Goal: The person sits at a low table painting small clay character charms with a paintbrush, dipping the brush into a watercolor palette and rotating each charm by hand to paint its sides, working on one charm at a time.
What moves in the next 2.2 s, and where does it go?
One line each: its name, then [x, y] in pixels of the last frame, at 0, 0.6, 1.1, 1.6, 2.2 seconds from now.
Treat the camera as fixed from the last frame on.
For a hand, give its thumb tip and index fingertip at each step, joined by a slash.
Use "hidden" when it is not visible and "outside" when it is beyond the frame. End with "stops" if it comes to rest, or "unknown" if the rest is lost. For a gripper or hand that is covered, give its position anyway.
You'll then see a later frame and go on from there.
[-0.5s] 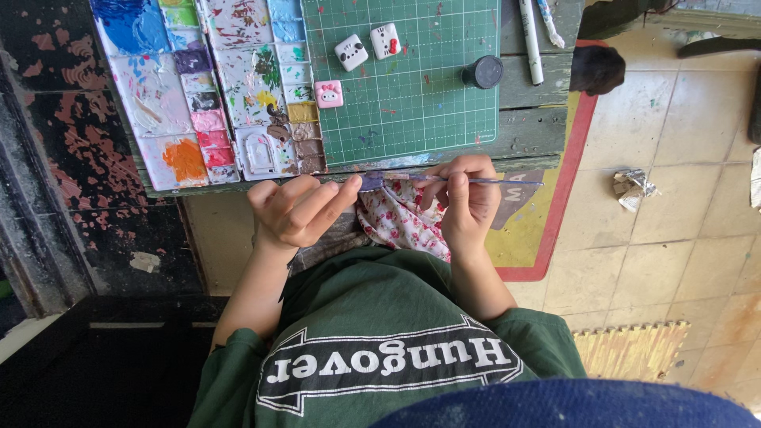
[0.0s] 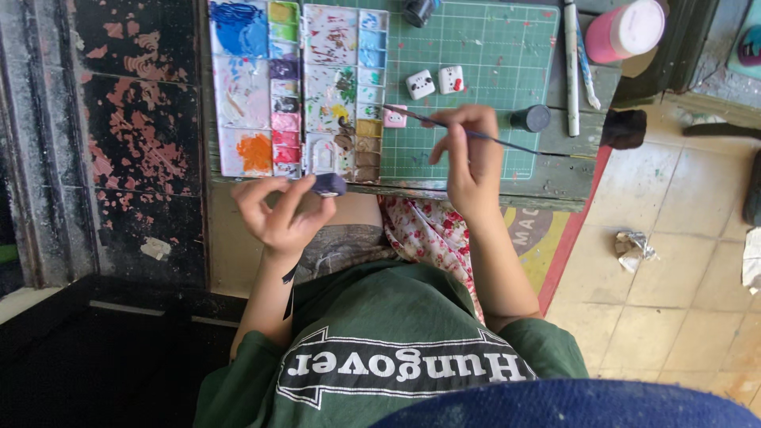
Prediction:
purple clay charm: [329, 184] [233, 166] [230, 166] [224, 156] [244, 159]
thin dark paintbrush: [458, 130] [351, 32] hidden hidden [367, 49]
left hand: [327, 190]/[310, 180] [248, 170]/[216, 152] [244, 164]/[207, 147] [240, 154]/[201, 137] [258, 161]/[226, 140]
right hand: [456, 124]/[452, 119] [350, 21]/[348, 20] unknown

